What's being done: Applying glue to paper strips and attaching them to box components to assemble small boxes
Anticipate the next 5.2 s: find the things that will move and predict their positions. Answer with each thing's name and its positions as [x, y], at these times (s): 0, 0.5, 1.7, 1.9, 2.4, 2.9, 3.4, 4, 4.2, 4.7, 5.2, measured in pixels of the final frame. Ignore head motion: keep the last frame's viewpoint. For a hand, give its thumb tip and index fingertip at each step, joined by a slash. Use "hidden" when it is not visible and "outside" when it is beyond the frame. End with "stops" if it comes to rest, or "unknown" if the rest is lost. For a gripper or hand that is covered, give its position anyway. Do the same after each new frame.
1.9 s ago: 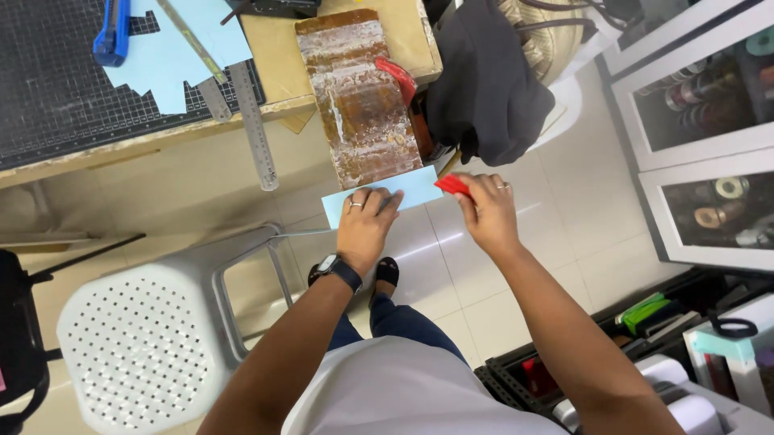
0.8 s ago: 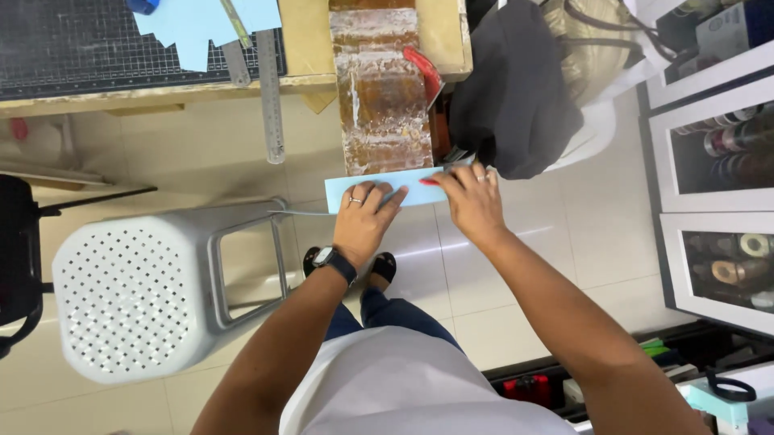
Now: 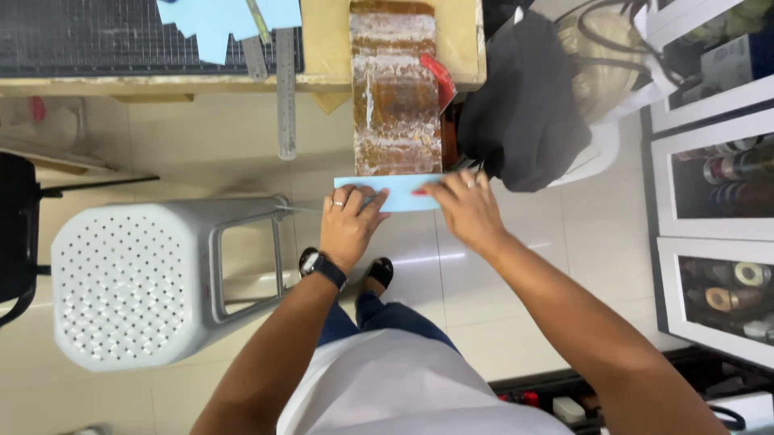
red plastic squeegee: [421, 192] [401, 189] [402, 130] stops
white box tray with blue paper flaps: [389, 193] [385, 194] [396, 196] [403, 220] [293, 295] [15, 112] outside outside outside stops
left hand: [389, 213]/[385, 194] [385, 212]/[377, 193] [369, 218]/[350, 163] [384, 257]/[363, 194] [330, 297]/[308, 267] outside outside outside outside outside outside
right hand: [438, 203]/[424, 196] [417, 197]/[406, 191] [399, 240]/[407, 227] [398, 221]/[415, 223] [335, 285]/[335, 284] [101, 95]/[103, 72] outside outside outside outside outside

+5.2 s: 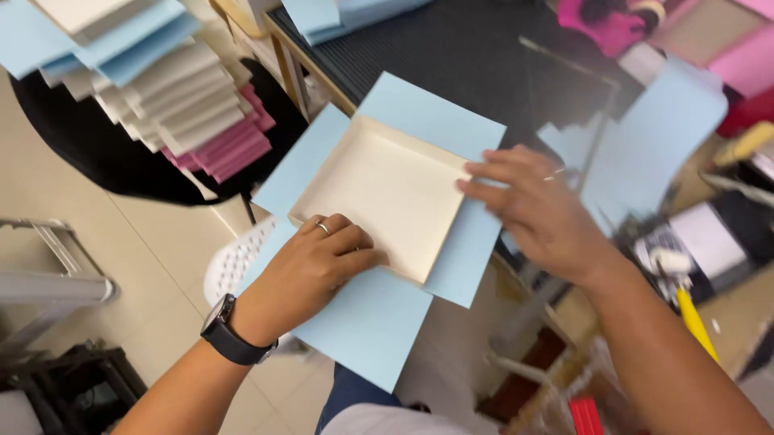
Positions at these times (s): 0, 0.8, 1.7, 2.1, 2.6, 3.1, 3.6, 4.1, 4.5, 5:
red plastic squeegee: [587, 417] [587, 417] [587, 417] [587, 417] [592, 399] [592, 406] stops
white box tray with blue paper flaps: [380, 202] outside outside outside outside outside outside outside outside outside
glue roller with yellow handle: [685, 297] [685, 297] [685, 297] [685, 297] [685, 297] [682, 299] [759, 278] [745, 288] [743, 266] [740, 279]
left hand: [341, 251]/[380, 255] outside outside outside outside outside outside outside outside outside
right hand: [495, 202]/[467, 184] outside outside outside outside/[605, 434] [676, 315]/[696, 296] outside/[765, 277] [759, 303]/[751, 285] [758, 288]/[754, 270] [759, 297]/[748, 282]

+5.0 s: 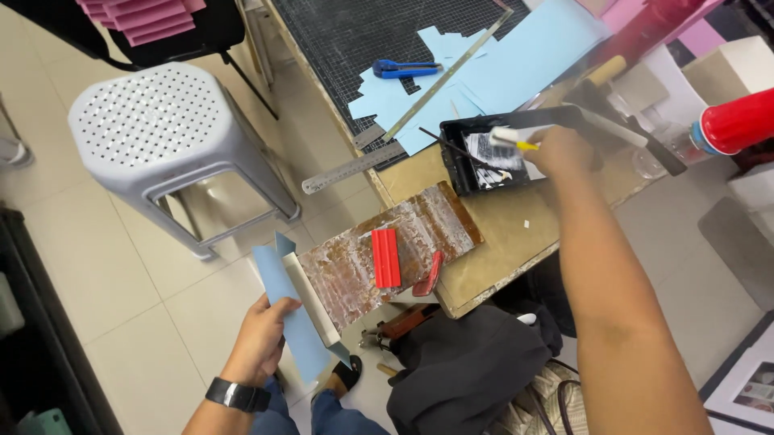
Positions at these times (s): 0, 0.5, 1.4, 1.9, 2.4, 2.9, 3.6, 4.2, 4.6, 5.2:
white box tray with blue paper flaps: [302, 307] [288, 314] [282, 314] [283, 312] [277, 313] stops
glue roller with yellow handle: [522, 145] [494, 168] [306, 321] [293, 305] [294, 301] [293, 282] [285, 304] [302, 326] [298, 318] [310, 353]
left hand: [296, 303]/[297, 299] [279, 311]/[278, 309] [265, 312]/[275, 308] [268, 310]/[279, 307] [264, 310]/[274, 309] [264, 309]/[275, 308] [262, 307]/[274, 305] [264, 306]/[276, 304] [262, 306]/[274, 305] [256, 311]/[268, 305]
right hand: [529, 156]/[529, 149] [495, 202]/[502, 177] [322, 352]/[308, 330] [305, 339]/[295, 317] [305, 331]/[292, 308] [301, 317]/[290, 293] [296, 336]/[284, 313] [311, 347]/[299, 325] [309, 347]/[296, 325] [324, 388]/[309, 365]

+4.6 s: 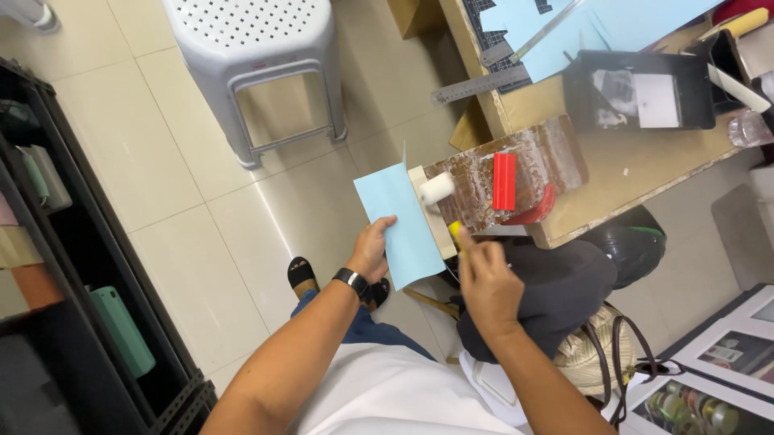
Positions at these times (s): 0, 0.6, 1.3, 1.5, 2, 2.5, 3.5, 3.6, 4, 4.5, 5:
glue roller with yellow handle: [455, 227] [460, 261] [485, 288] [479, 293] [480, 292] [472, 287] [448, 210] [451, 197] [474, 286] [482, 302] [642, 117]
right hand: [465, 254]/[460, 233] [471, 292]/[469, 269] [497, 314]/[496, 293] [493, 317]/[492, 295] [493, 315]/[491, 294] [479, 309]/[474, 289] [457, 235]/[453, 212] [458, 229]/[455, 205] [482, 305]/[478, 282] [487, 323]/[484, 301] [629, 138]/[647, 120]

